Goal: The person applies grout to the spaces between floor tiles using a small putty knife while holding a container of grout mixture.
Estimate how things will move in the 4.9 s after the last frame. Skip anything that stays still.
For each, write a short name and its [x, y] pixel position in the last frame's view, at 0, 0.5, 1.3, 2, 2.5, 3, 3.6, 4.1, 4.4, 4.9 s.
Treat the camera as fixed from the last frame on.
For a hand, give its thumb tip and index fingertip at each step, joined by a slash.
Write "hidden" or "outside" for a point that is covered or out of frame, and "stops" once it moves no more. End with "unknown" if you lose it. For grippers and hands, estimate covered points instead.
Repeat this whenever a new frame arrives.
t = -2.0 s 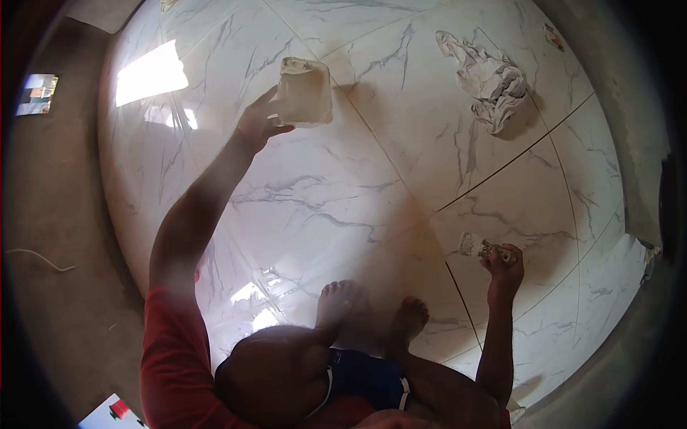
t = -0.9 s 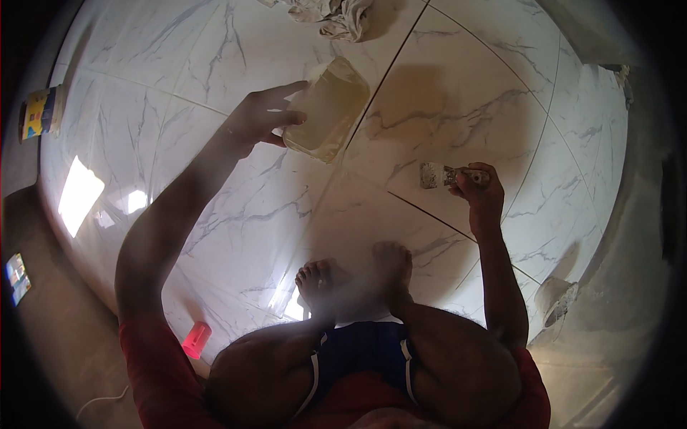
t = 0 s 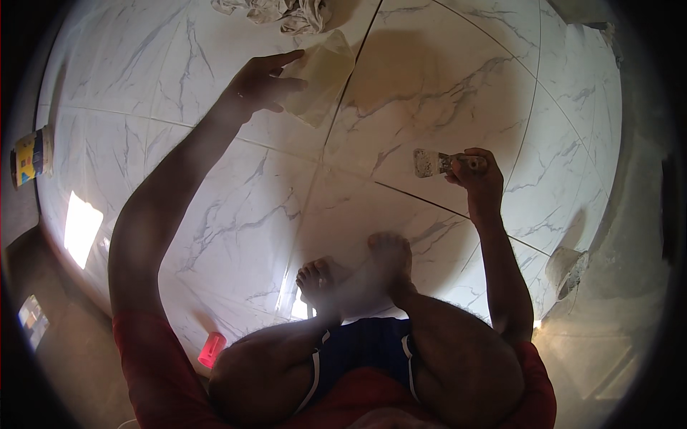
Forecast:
white plastic grout container: [319, 80] [317, 86] [309, 106] [301, 137] [292, 160] [301, 141] [297, 121] [250, 228] [267, 243] [267, 240]
small putty knife: [444, 162] [443, 163] [437, 168] [430, 171] [425, 173] [428, 171] [397, 115] [339, 137] [361, 84] [339, 125]
left hand: [305, 85]/[302, 54] [306, 93]/[302, 59] [291, 120]/[293, 79] [282, 153]/[283, 117] [269, 180]/[270, 137] [277, 159]/[280, 116] [267, 148]/[262, 117] [231, 269]/[227, 229] [244, 283]/[242, 247] [246, 280]/[245, 241]

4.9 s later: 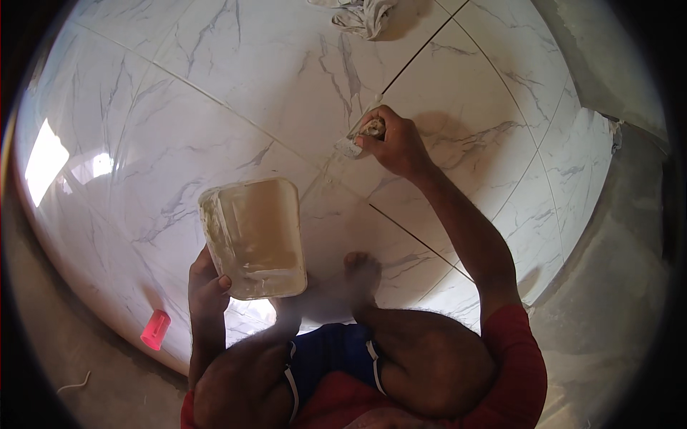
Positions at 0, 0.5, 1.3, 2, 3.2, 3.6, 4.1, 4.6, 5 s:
small putty knife: [359, 138] [420, 73] [426, 81] [441, 45] [448, 54] [447, 35] [426, 34] [431, 60] [348, 146]
right hand: [360, 142]/[369, 126] [422, 73]/[429, 62] [421, 84]/[427, 68] [442, 43]/[444, 29] [452, 54]/[449, 44] [453, 38]/[450, 29] [431, 29]/[425, 23] [431, 61]/[436, 51] [346, 147]/[357, 136]

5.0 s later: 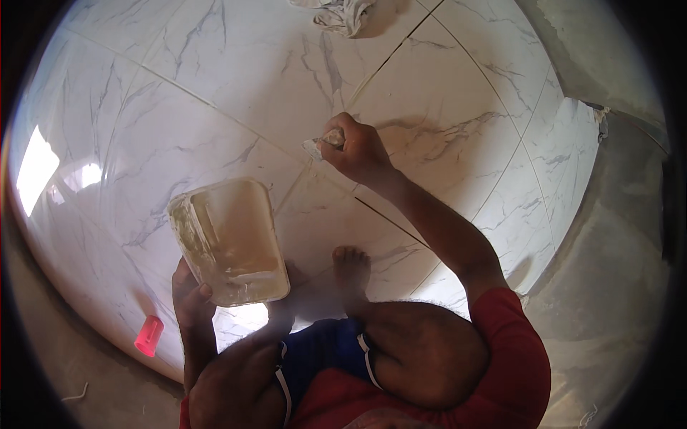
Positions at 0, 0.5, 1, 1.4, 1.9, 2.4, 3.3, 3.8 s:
small putty knife: [324, 144] [399, 57] [404, 55] [432, 31] [405, 107] [336, 165] [394, 88] [359, 124]
right hand: [323, 145]/[333, 133] [399, 54]/[409, 45] [407, 49]/[416, 41] [434, 24]/[442, 21] [406, 115]/[404, 100] [337, 174]/[342, 156] [391, 89]/[399, 80] [361, 123]/[369, 110]

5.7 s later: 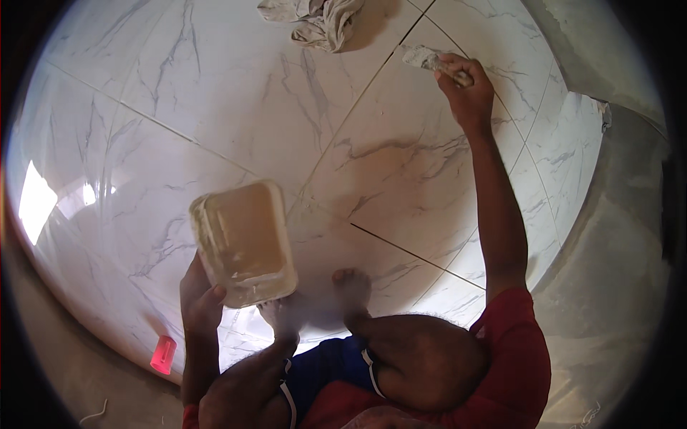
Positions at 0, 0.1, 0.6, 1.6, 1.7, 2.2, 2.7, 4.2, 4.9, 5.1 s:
white plastic grout container: [244, 243] [255, 221] [342, 82] [370, 49] [369, 49] [367, 50] [303, 66] [312, 83] stops
small putty knife: [434, 63] [430, 80] [447, 89] [429, 63] [430, 66] [440, 82] [397, 87] [418, 31] [396, 50] [393, 57]
left hand: [218, 288]/[213, 241] [229, 264]/[222, 215] [322, 95]/[303, 62] [368, 61]/[354, 24] [367, 62]/[353, 25] [344, 54]/[326, 33] [272, 76]/[281, 65] [276, 90]/[287, 85] [277, 90]/[290, 82] [278, 90]/[291, 80]
right hand: [438, 72]/[450, 68] [436, 93]/[448, 87] [450, 105]/[459, 94] [430, 75]/[439, 71] [430, 79]/[439, 76] [447, 88]/[454, 88] [396, 82]/[406, 74] [413, 32]/[424, 25] [387, 50]/[400, 43] [381, 60]/[395, 54]

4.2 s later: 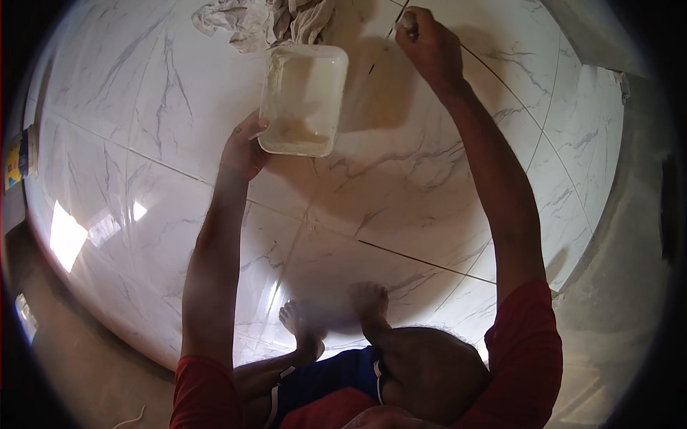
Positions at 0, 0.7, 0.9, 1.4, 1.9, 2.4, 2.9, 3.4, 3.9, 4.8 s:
small putty knife: [407, 24] [384, 51] [382, 61] [388, 60] [402, 52] [384, 113] [415, 31] [419, 14] [393, 30] [430, 17]
right hand: [402, 25]/[413, 15] [374, 52]/[387, 42] [369, 66]/[383, 56] [376, 65]/[394, 55] [388, 53]/[407, 48] [390, 103]/[396, 91] [412, 23]/[417, 20] [426, 6]/outside [391, 24]/[406, 15] [423, 16]/[434, 5]

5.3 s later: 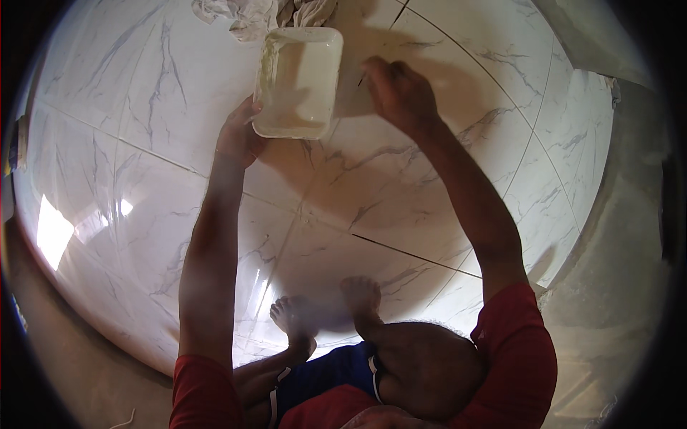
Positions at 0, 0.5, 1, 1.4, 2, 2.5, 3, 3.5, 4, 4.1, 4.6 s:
white plastic grout container: [297, 83] [270, 86] [201, 241] [219, 270] [216, 274] [219, 271] [215, 276] [212, 283] stops
small putty knife: [367, 71] [390, 65] [374, 57] [321, 187] [322, 172] [333, 199] [377, 77] [427, 2] [408, 31] [397, 53] [318, 209]
left hand: [258, 101]/[275, 91] [225, 113]/[245, 97] [168, 278]/[180, 242] [198, 307]/[206, 274] [199, 315]/[209, 285] [198, 309]/[212, 279] [196, 310]/[208, 284] [194, 320]/[203, 289] [194, 318]/[201, 290] [193, 321]/[201, 291] [189, 324]/[200, 291]
right hand: [372, 80]/[369, 72] [391, 82]/[387, 68] [375, 77]/[376, 66] [323, 215]/[321, 209] [330, 197]/[326, 191] [327, 203]/[330, 190] [382, 70]/[387, 61] outside [404, 34]/[411, 25] [394, 57]/[399, 46] [333, 225]/[325, 219]

